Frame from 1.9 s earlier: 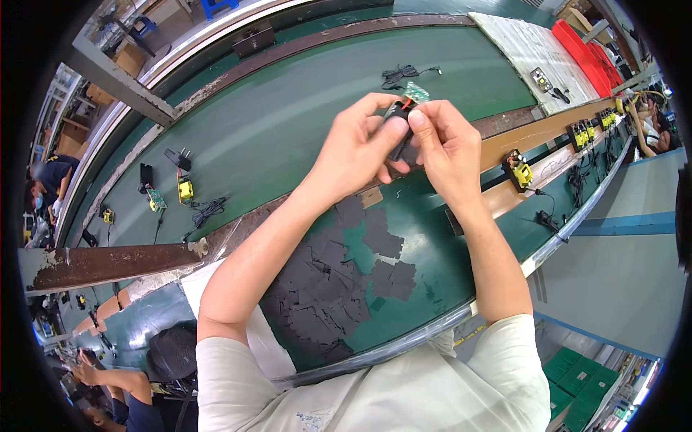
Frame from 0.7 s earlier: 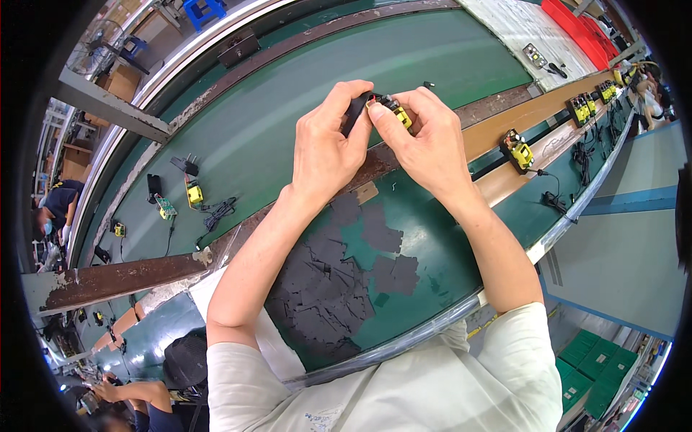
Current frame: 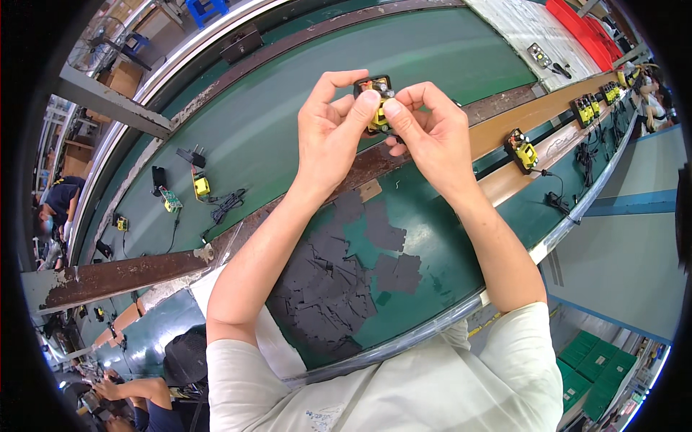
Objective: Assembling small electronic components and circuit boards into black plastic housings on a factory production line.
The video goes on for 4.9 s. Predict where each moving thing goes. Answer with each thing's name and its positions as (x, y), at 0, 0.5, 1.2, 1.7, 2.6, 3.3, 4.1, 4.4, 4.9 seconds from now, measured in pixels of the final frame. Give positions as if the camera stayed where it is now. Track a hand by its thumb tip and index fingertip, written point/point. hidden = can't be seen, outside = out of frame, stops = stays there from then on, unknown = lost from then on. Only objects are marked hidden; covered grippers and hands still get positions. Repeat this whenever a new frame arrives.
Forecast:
black adapter housing with yellow circuit board and cable: (374, 104) (364, 98) (391, 101) (556, 114) (507, 169) stops
black adapter housing with yellow circuit board and cable: (199, 178) (199, 178) (199, 178) (199, 178) (277, 81) (388, 101) (384, 99) (379, 106) (401, 106)
thin black insulating sheet: (348, 206) (348, 206) (348, 206) (348, 206) (344, 205) (389, 117) hidden hidden hidden
left hand: (372, 95)/(366, 76) (361, 86)/(356, 72) (382, 97)/(386, 75) (196, 110)/(210, 89) (275, 58)/(270, 62) (388, 121)/(388, 85) (370, 99)/(369, 84) (367, 102)/(370, 85) (384, 116)/(379, 85)
right hand: (390, 104)/(391, 104) (400, 107)/(411, 110) (389, 109)/(390, 71) (535, 105)/(551, 85) (354, 195)/(347, 182) (404, 104)/(397, 95) (395, 100)/(402, 85) (373, 126)/(382, 118) (384, 107)/(399, 95)

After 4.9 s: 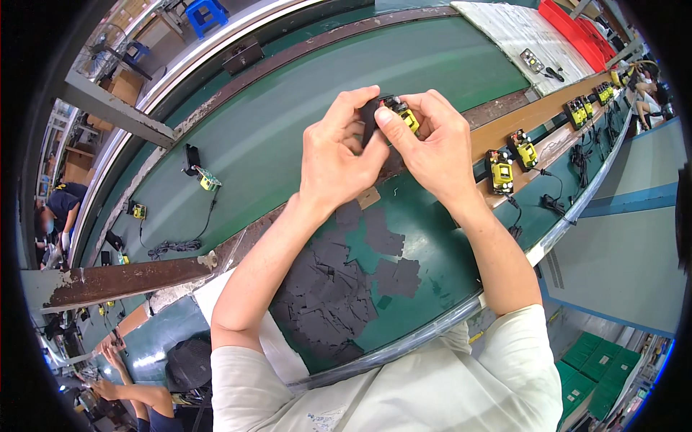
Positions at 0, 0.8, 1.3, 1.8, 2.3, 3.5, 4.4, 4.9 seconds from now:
black adapter housing with yellow circuit board and cable: (501, 172) (501, 172) (501, 172) (498, 163) hidden (541, 132) stops
black adapter housing with yellow circuit board and cable: (394, 116) (385, 109) (546, 81) (487, 176) (530, 135) stops
black adapter housing with yellow circuit board and cable: (202, 172) (202, 172) (202, 172) (202, 172) (202, 172) (342, 94) (376, 118) (383, 122)
thin black insulating sheet: (347, 215) (347, 215) (347, 215) (347, 215) (347, 215) (358, 196) (377, 125) hidden
left hand: (379, 126)/(374, 96) (381, 113)/(381, 88) (384, 168)/(385, 166) (391, 164)/(373, 175) (386, 164)/(374, 168) (326, 86)/(324, 74) (386, 124)/(387, 107) (375, 116)/(376, 107)
right hand: (378, 117)/(393, 105) (379, 120)/(378, 86) (520, 87)/(535, 66) (480, 184)/(501, 148) (525, 140)/(537, 109) (355, 188)/(358, 188) (395, 109)/(395, 112) (396, 113)/(388, 128)

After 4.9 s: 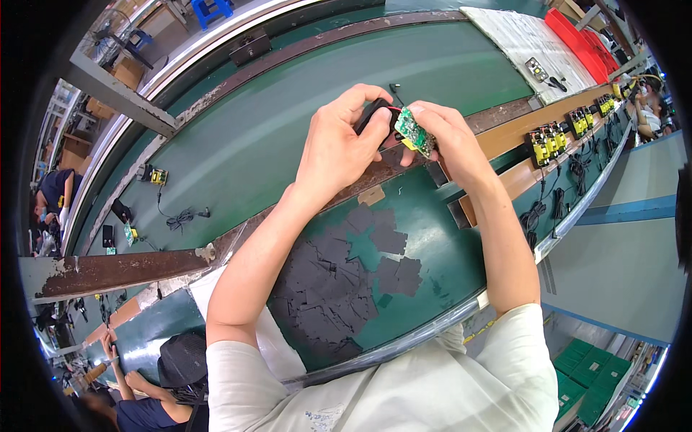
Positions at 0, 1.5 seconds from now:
black adapter housing with yellow circuit board and cable: (398, 124) (389, 110)
left hand: (385, 115)/(387, 106) (383, 105)/(380, 86)
right hand: (407, 113)/(398, 127) (381, 126)/(384, 91)

